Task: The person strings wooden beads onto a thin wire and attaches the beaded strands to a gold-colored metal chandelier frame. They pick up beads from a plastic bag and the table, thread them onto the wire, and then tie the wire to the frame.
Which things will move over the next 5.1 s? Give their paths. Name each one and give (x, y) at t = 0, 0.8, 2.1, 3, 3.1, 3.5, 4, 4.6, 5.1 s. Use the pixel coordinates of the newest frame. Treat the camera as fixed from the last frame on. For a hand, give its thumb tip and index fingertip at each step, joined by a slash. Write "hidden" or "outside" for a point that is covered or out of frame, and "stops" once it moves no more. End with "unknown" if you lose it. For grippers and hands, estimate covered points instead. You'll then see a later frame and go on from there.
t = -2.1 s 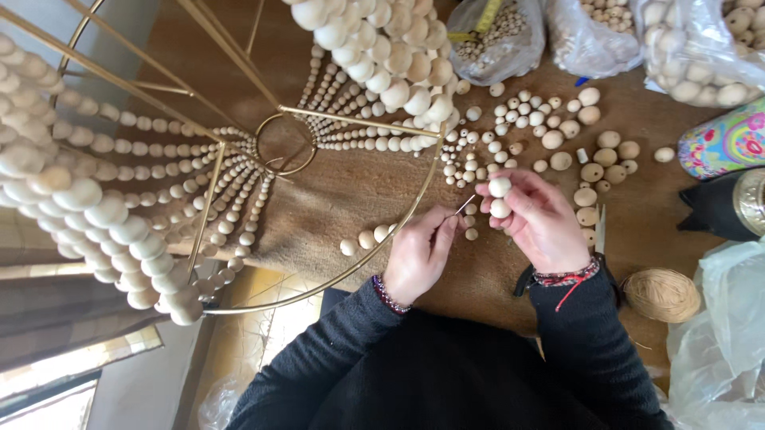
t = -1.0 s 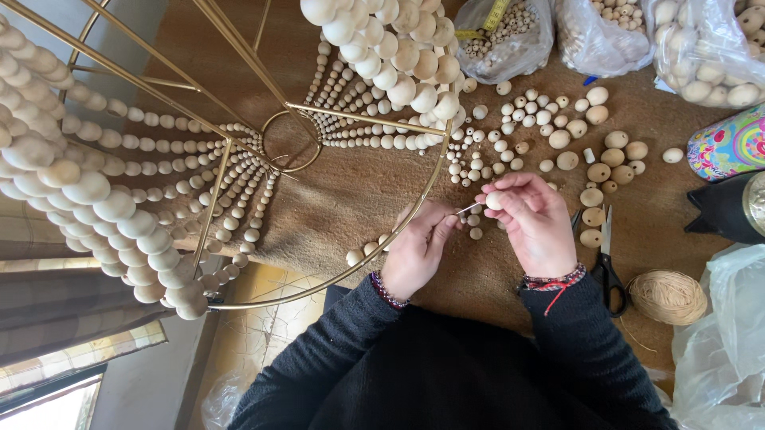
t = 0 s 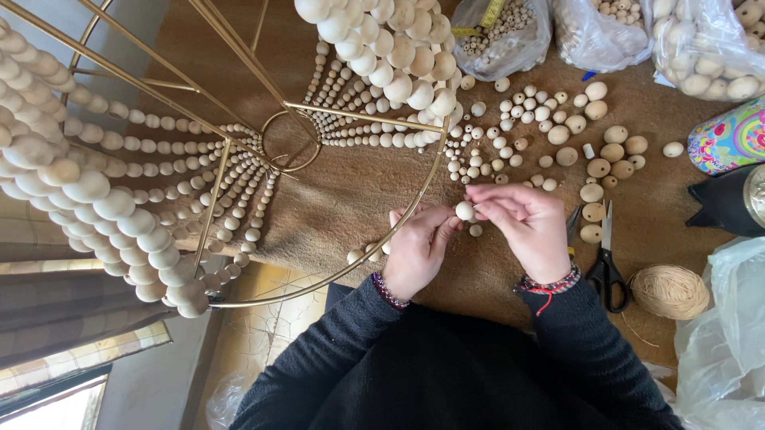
metal needle: (473, 205) (448, 203) (456, 217) (459, 209) hidden hidden hidden (449, 227) (463, 211)
large wooden bead: (673, 149) hidden (481, 203) (440, 217) (437, 220) hidden hidden hidden hidden
large wooden bead: hidden hidden (474, 213) hidden hidden hidden hidden hidden (496, 207)
left hand: (455, 218)/(460, 228) (439, 212)/(452, 218) (446, 225)/(450, 228) (443, 225)/(444, 225) (445, 224)/(443, 222) (436, 228)/(437, 214) (416, 200)/(421, 203) (439, 229)/(439, 224) (444, 220)/(445, 222)
right hand: (474, 204)/(470, 195) (671, 156)/(673, 129) (482, 214)/(473, 186) (465, 212)/(457, 197) (459, 213)/(451, 203) (464, 205)/(461, 204) (478, 198)/(467, 200) (452, 215)/(462, 227) (495, 216)/(482, 185)

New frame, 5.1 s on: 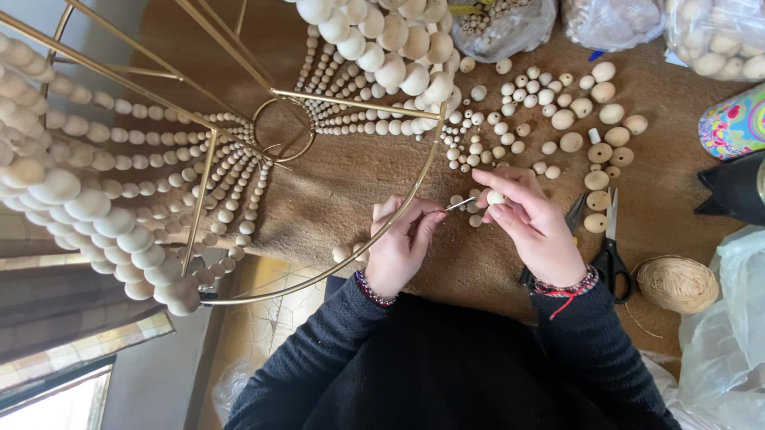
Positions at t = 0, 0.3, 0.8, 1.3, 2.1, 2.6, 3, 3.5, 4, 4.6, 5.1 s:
strand of wooden beads on string: (356, 251) (352, 250) (352, 251) (353, 253) (348, 253) (348, 252) (337, 254) (342, 252) (338, 251) (344, 234) (344, 244)
large wooden bead: (495, 198) (497, 192) (456, 211) hidden hidden hidden hidden hidden hidden hidden hidden
medium wooden bead: hidden hidden hidden hidden (491, 203) (447, 229) hidden hidden hidden hidden hidden
left hand: (441, 213)/(442, 214) (444, 216)/(444, 218) (447, 218)/(446, 221) (437, 216)/(440, 226) (454, 222)/(453, 225) (446, 226)/(455, 212) (432, 212)/(438, 218) (417, 205)/(418, 216) (405, 193)/(407, 196) (444, 201)/(442, 206) (444, 210)/(443, 214)
right hand: (494, 208)/(481, 176) (495, 205)/(496, 176) (461, 212)/(461, 197) (498, 190)/(495, 179) (493, 212)/(483, 188) (457, 212)/(455, 210) (520, 177)/(510, 174) (513, 157)/(512, 151) (470, 163)/(467, 154) (478, 194)/(474, 178) (472, 198)/(473, 184)

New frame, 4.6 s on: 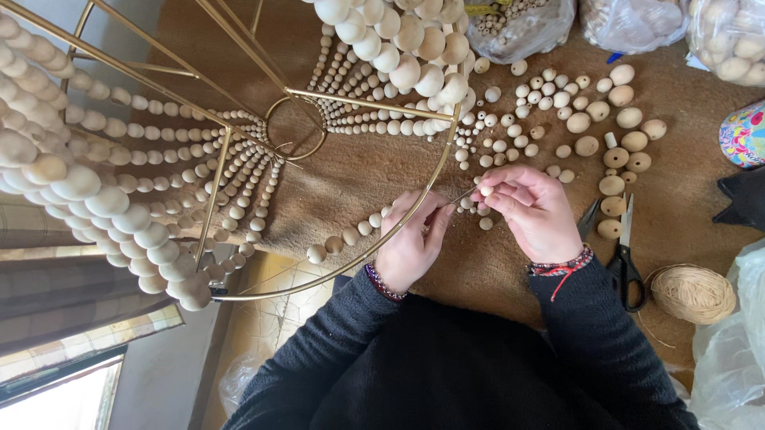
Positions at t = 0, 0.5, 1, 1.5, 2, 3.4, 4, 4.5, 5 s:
strand of wooden beads on string: (351, 235) (352, 245) (351, 251) (344, 255) (346, 253) (337, 262) stops
metal needle: (465, 195) (465, 204) (458, 205) (451, 206) (454, 200) (460, 217) stops
left hand: (453, 204)/(451, 210) (453, 213)/(452, 218) (468, 228)/(462, 213) (439, 214)/(441, 210) (443, 212)/(452, 216) (455, 222)/(458, 225) (434, 210)/(445, 214) (453, 219)/(459, 223) (452, 220)/(459, 223)
right hand: (488, 198)/(485, 182) (482, 202)/(483, 187) (463, 215)/(460, 206) (541, 104)/(535, 98) (525, 97)/(525, 94) (467, 211)/(468, 207) (465, 138)/(465, 125) (480, 204)/(475, 191) (471, 209)/(470, 193)

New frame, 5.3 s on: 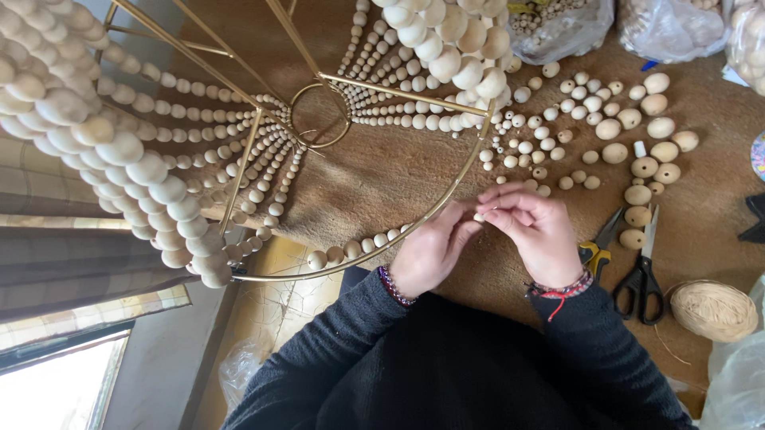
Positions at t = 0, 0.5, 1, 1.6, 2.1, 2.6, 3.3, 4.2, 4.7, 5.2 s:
strand of wooden beads on string: (354, 248) (351, 249) (351, 251) (353, 251) (349, 251) (352, 254) (334, 268) (339, 255) stops
metal needle: (479, 209) (476, 209) (469, 203) (482, 221) (475, 220) (467, 219) hidden (476, 197) (480, 194) (489, 204)
left hand: (482, 223)/(484, 209) (459, 217)/(463, 215) (459, 211)/(470, 216) (477, 227)/(480, 225) (482, 234)/(482, 219) (452, 227)/(462, 230) (472, 253)/(479, 251) (463, 205)/(470, 205) (467, 206)/(473, 207) (478, 210)/(479, 213)
right hand: (482, 214)/(480, 207) (548, 151)/(550, 136) (513, 144)/(513, 136) (500, 219)/(497, 204) (481, 223)/(480, 217) (538, 195)/(533, 184) (433, 244)/(434, 240) (489, 142)/(491, 140) (496, 149)/(493, 143) (508, 196)/(507, 185)

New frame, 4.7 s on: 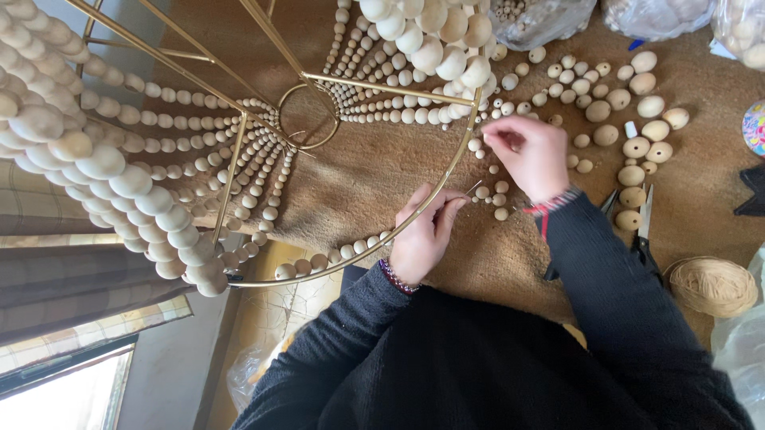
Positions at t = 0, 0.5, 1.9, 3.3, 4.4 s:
metal needle: (473, 186) (483, 196) (486, 207) (462, 197) (472, 205)
tiny wooden beads: hidden (497, 188) (482, 208) (459, 200) (470, 208)
left hand: (462, 199)/(467, 200) (472, 202)/(474, 206) (474, 211)/(477, 213) (450, 205)/(455, 215) (459, 217)/(459, 202)
right hand: (488, 140)/(485, 134) (502, 187)/(500, 175) (487, 211)/(483, 182) (472, 129)/(473, 123) (480, 208)/(474, 198)

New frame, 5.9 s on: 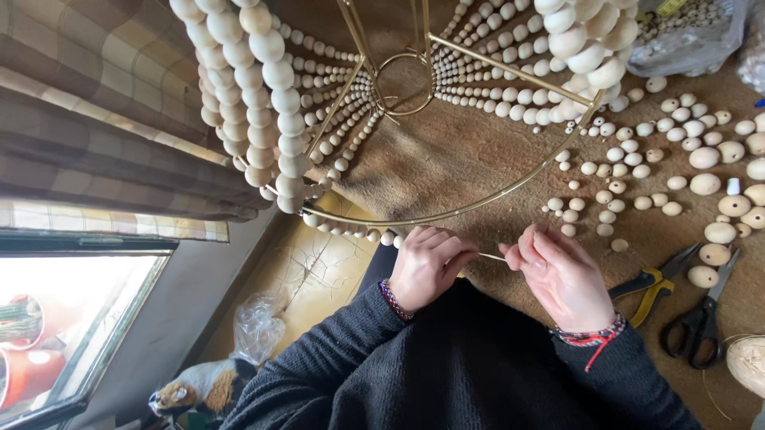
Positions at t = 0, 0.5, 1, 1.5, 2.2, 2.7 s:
strand of wooden beads on string: (359, 232) (371, 238) (385, 237) (385, 228) (371, 227) (353, 239)
metal needle: (514, 252) (540, 252) (569, 252) (558, 250) (598, 278) hidden
left hand: (478, 253)/(474, 250) (493, 257)/(493, 252) (512, 252)/(509, 244) (516, 242)/(516, 239) (489, 236)/(485, 233) (456, 261)/(453, 260)
right hand: (536, 234)/(529, 243) (557, 236)/(548, 235) (586, 223)/(576, 220) (580, 207)/(569, 205) (571, 232)/(566, 250) (602, 203)/(601, 195)

